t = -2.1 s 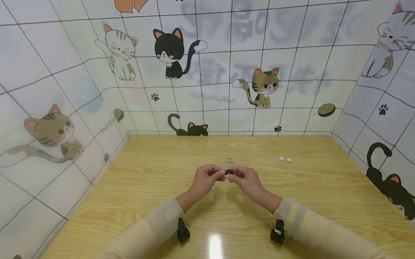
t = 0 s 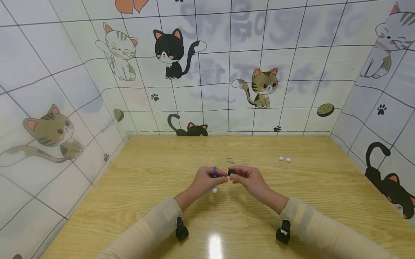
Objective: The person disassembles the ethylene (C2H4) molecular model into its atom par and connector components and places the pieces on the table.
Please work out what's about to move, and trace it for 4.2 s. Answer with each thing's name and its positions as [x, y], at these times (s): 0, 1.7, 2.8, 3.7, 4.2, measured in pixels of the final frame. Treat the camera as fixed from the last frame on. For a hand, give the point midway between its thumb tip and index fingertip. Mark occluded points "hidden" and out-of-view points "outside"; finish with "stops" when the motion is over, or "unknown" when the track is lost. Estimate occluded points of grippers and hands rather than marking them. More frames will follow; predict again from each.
black atom ball: [231, 173] [257, 163] [278, 166] [287, 172] [287, 172]
black atom ball: hidden [195, 172] [204, 174] [208, 175] hidden
purple bond connector: [215, 171] [193, 167] [203, 168] [208, 170] [208, 170]
purple bond connector: [222, 176] [206, 171] [213, 174] stops
white atom ball: [215, 190] [198, 185] [204, 187] [211, 188] [212, 189]
left hand: [230, 178] [213, 173] [218, 177] [219, 180] [218, 181]
right hand: [232, 172] [256, 163] [280, 165] [288, 172] [288, 172]

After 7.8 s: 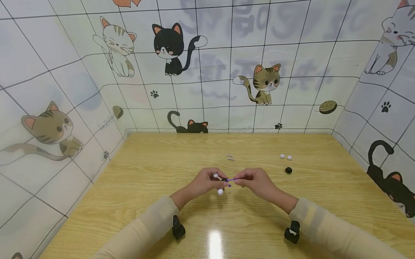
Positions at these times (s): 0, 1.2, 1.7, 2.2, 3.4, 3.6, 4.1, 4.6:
black atom ball: [224, 181] [214, 177] [214, 179] [216, 182] stops
purple bond connector: [233, 180] [247, 171] [235, 173] [233, 174] stops
purple bond connector: [228, 184] [221, 177] [221, 179] [224, 180] [225, 181] stops
white atom ball: [215, 176] [205, 172] [206, 173] [208, 175] [209, 177] stops
white atom ball: [220, 191] [210, 189] [210, 191] [212, 192] [214, 193] hidden hidden hidden
short gray connector: [219, 178] [209, 175] [210, 176] [211, 179] [213, 180] stops
left hand: [230, 183] [219, 180] [220, 181] [221, 184] [223, 185] stops
right hand: [237, 182] [253, 172] [240, 175] [237, 176] [238, 176] [239, 174] [237, 175] [232, 182]

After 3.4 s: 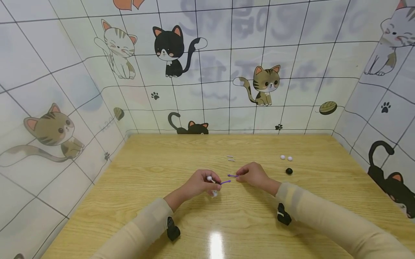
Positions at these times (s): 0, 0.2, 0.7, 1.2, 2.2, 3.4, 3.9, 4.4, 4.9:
purple bond connector: [226, 182] [226, 182] [227, 182] [226, 184] [228, 185] [235, 182] stops
right hand: [239, 177] [239, 175] [237, 176] [232, 183] [235, 187] [241, 183] stops

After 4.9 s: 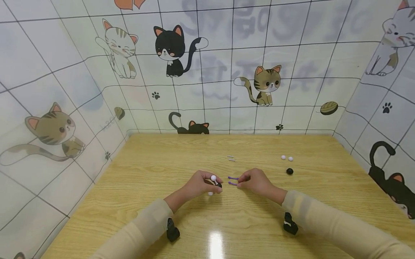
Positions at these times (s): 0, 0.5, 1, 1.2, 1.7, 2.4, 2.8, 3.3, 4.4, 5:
black atom ball: [219, 185] [221, 185] [220, 186] [219, 186] [218, 185] [218, 183] [220, 181] [221, 180] [215, 178] [215, 178]
white atom ball: [213, 178] [220, 177] [226, 180] [226, 181] [227, 181] [229, 181] [231, 180] [232, 179] [269, 157] [298, 157]
white atom ball: [210, 194] [210, 189] [209, 184] [209, 183] [210, 183] [211, 179] [214, 176] [214, 176] [207, 178] [207, 179]
short gray connector: [216, 182] [220, 183] [223, 184] [223, 184] [223, 184] [224, 183] [225, 181] [227, 180] [220, 177] [220, 177]
right hand: [240, 185] [242, 184] [237, 181] [234, 181] [229, 183] [230, 182] [231, 181] [233, 180] [270, 157] [299, 156]

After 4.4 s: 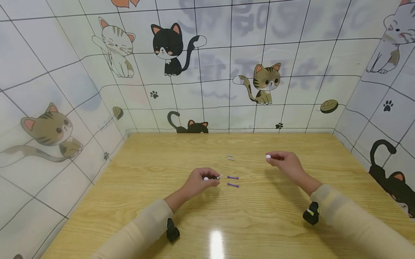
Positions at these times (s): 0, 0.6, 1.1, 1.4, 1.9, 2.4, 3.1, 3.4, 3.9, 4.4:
black atom ball: [214, 178] [214, 178] [215, 179] [216, 180] [216, 180] [217, 181] [218, 181] stops
white atom ball: [268, 156] [298, 156] [299, 159] stops
white atom ball: [206, 178] [206, 179] [207, 180] [207, 180] [208, 180] [208, 180] [211, 180] stops
short gray connector: [219, 177] [219, 177] [220, 179] [221, 179] [221, 179] [222, 180] [224, 180] [225, 181] stops
right hand: [270, 156] [299, 155] [301, 159] [300, 160] [300, 159] [296, 154] [247, 169] [235, 178] [229, 183] [230, 184]

